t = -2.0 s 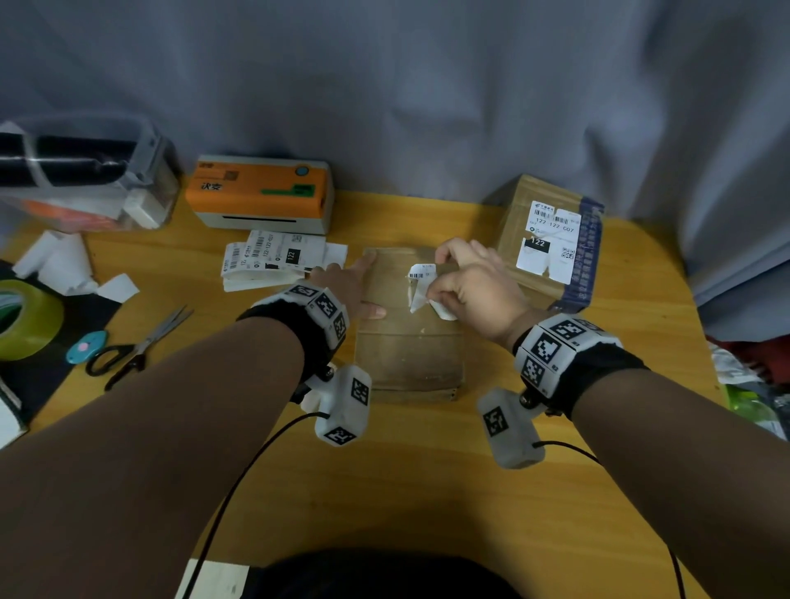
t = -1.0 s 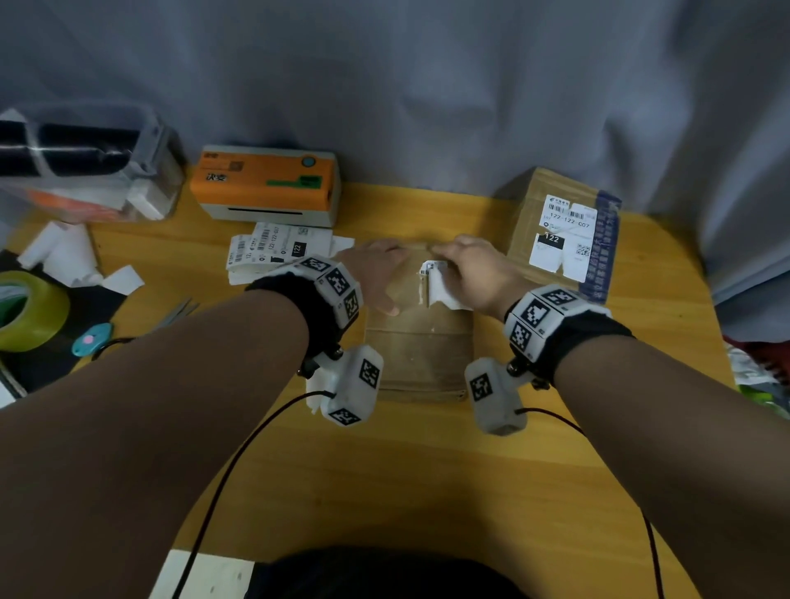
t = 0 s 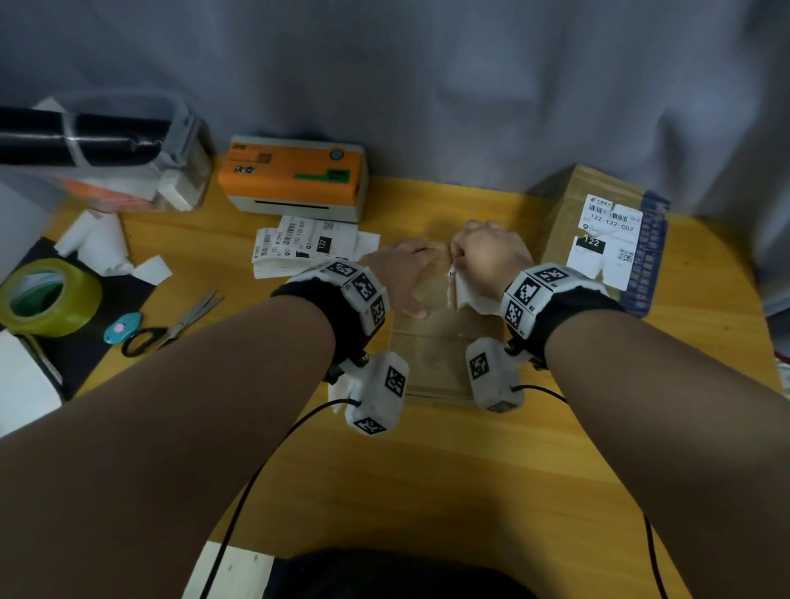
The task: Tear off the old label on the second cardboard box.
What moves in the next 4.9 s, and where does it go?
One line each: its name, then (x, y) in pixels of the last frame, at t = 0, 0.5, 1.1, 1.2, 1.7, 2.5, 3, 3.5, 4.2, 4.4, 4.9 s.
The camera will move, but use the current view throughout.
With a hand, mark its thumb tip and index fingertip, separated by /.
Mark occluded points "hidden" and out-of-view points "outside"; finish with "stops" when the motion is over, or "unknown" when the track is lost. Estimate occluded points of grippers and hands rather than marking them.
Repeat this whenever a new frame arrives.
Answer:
large torn piece of white label: (473, 296) (478, 296) (493, 316) (492, 316) (514, 286) (345, 321) hidden hidden hidden hidden hidden
small barcode scrap of label: (464, 273) (464, 273) (464, 273) (464, 273) (464, 273) (464, 273) (464, 273) (460, 275) (471, 283) (474, 287) (488, 283)
left hand: (424, 315)/(437, 245) (425, 317)/(439, 247) (425, 318)/(436, 248) (424, 317)/(437, 247) (442, 304)/(446, 263) (335, 340)/(340, 331) (405, 269)/(402, 259) (445, 305)/(440, 247) (445, 307)/(440, 249) (445, 307)/(440, 248) (442, 296)/(441, 265)
right hand: (462, 259)/(456, 262) (470, 257)/(467, 264) (478, 276)/(488, 287) (485, 278)/(494, 286) (494, 270)/(513, 264) (482, 275)/(481, 251) (473, 285)/(476, 265) (468, 268)/(465, 266) (483, 275)/(476, 280) (492, 284)/(482, 285) (490, 270)/(496, 279)

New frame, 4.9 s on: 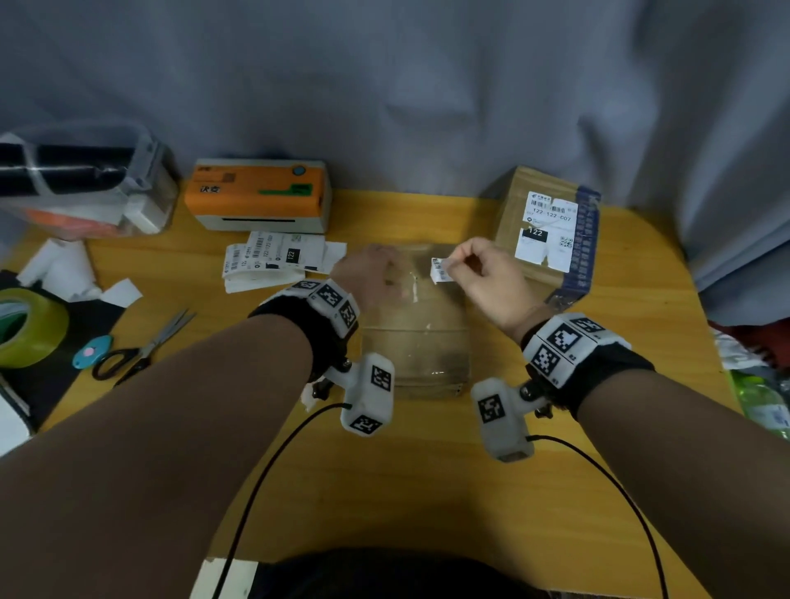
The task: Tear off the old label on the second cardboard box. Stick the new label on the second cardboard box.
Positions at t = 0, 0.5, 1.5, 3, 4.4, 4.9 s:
small barcode scrap of label: (441, 269) (317, 297) hidden hidden hidden hidden
white printed shipping label: (285, 249) (285, 249) (281, 248) (389, 239) (421, 237) (419, 242)
left hand: (405, 290)/(403, 262) (279, 295)/(280, 285) (273, 250)/(246, 243) (311, 198)/(320, 212) (408, 176)/(419, 186) (417, 172)/(422, 189)
right hand: (444, 261)/(450, 267) (322, 291)/(319, 281) (299, 294)/(304, 292) (391, 184)/(388, 198) (427, 190)/(411, 169) (425, 191)/(404, 182)

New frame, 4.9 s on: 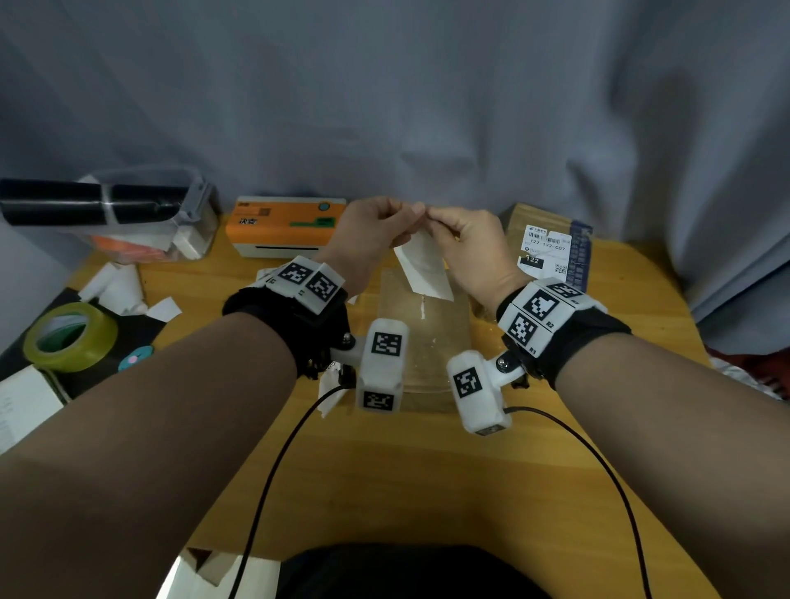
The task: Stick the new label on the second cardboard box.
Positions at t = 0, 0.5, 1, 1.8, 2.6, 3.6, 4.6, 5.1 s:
white printed shipping label: (423, 262) (425, 264) (408, 273) (390, 249) (412, 272) (402, 257) (413, 250) (424, 265)
left hand: (421, 204)/(426, 218) (419, 208)/(419, 225) (414, 213)/(419, 227) (421, 236)/(419, 244) (408, 236)/(408, 244) (413, 237)/(414, 248) (412, 219)/(407, 233) (428, 236)/(426, 240)
right hand: (429, 220)/(411, 213) (428, 222)/(410, 211) (422, 228)/(409, 215) (423, 231)/(420, 234) (424, 234)/(420, 238) (416, 223)/(408, 232) (421, 228)/(409, 222) (425, 227)/(422, 231)

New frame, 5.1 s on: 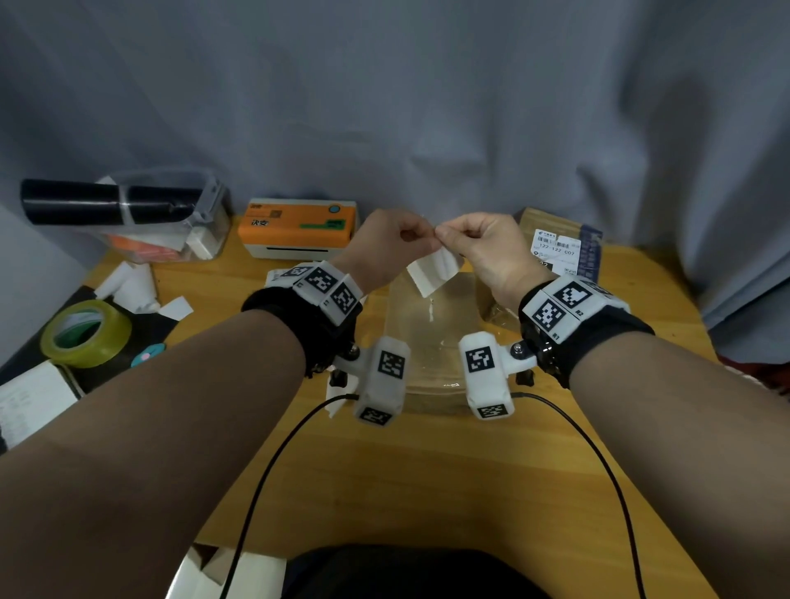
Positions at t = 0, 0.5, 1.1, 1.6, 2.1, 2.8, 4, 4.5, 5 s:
white printed shipping label: (433, 267) (424, 255) (442, 258) (432, 248) (430, 237) (434, 229) (424, 237) (428, 243) (415, 254)
left hand: (438, 239)/(436, 242) (433, 238)/(428, 249) (443, 229)/(438, 246) (422, 238)/(417, 254) (400, 240)/(397, 256) (439, 241)/(437, 243) (406, 249)/(386, 261) (410, 249)/(398, 245) (404, 240)/(400, 242)
right hand: (435, 230)/(432, 233) (445, 228)/(438, 235) (440, 221)/(436, 232) (454, 217)/(455, 245) (464, 216)/(463, 243) (456, 200)/(446, 226) (432, 252)/(439, 266) (445, 257)/(441, 257) (427, 244)/(424, 250)

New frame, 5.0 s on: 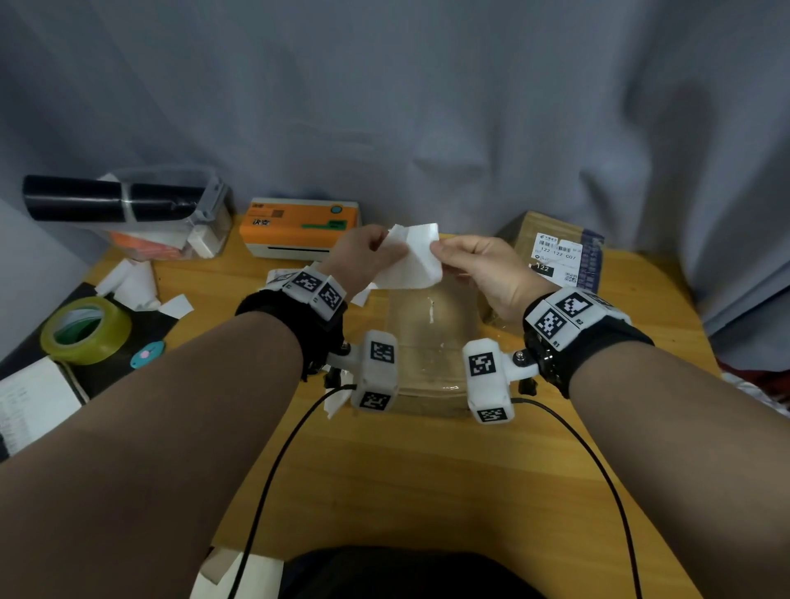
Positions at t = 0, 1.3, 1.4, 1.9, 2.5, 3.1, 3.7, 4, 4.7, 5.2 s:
white printed shipping label: (416, 256) (424, 282) (424, 282) (414, 284) (412, 280) (420, 264) (441, 222) (439, 229) (452, 224) (443, 227)
left hand: (406, 242)/(401, 244) (409, 257)/(401, 268) (404, 255)/(395, 268) (377, 263)/(373, 271) (363, 269)/(359, 280) (369, 255)/(363, 257) (397, 237)/(384, 250) (381, 244)/(371, 255) (410, 235)/(395, 238) (389, 244)/(372, 251)
right hand: (429, 246)/(426, 252) (437, 263)/(452, 271) (435, 261)/(448, 267) (432, 265)/(438, 277) (430, 262)/(443, 275) (423, 267)/(424, 276) (460, 227)/(468, 247) (460, 228)/(463, 251) (474, 221)/(473, 240) (468, 226)/(471, 250)

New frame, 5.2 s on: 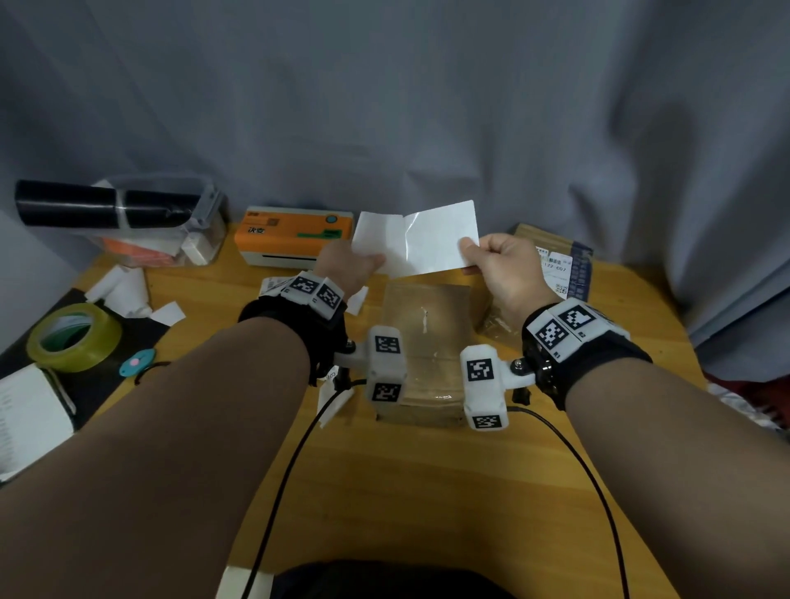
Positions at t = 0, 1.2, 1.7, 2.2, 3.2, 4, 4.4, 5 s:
white printed shipping label: (437, 238) (424, 265) (427, 270) (424, 280) (428, 258) (433, 266) (436, 251) (432, 246)
translucent label backing paper: (378, 240) (378, 301) (360, 310) (353, 309) (353, 302) (362, 308) (365, 280) (362, 287)
left hand: (384, 254)/(367, 260) (390, 264)/(364, 257) (393, 264)/(371, 268) (385, 255)/(364, 273) (374, 261)/(355, 276) (379, 260)/(377, 268) (381, 242)/(373, 270) (358, 244)/(355, 262)
right hand: (462, 237)/(465, 261) (452, 256)/(452, 231) (450, 262)/(451, 247) (453, 240)/(446, 253) (462, 240)/(489, 220) (466, 241)/(449, 235) (461, 243)/(453, 224) (462, 242)/(491, 217)

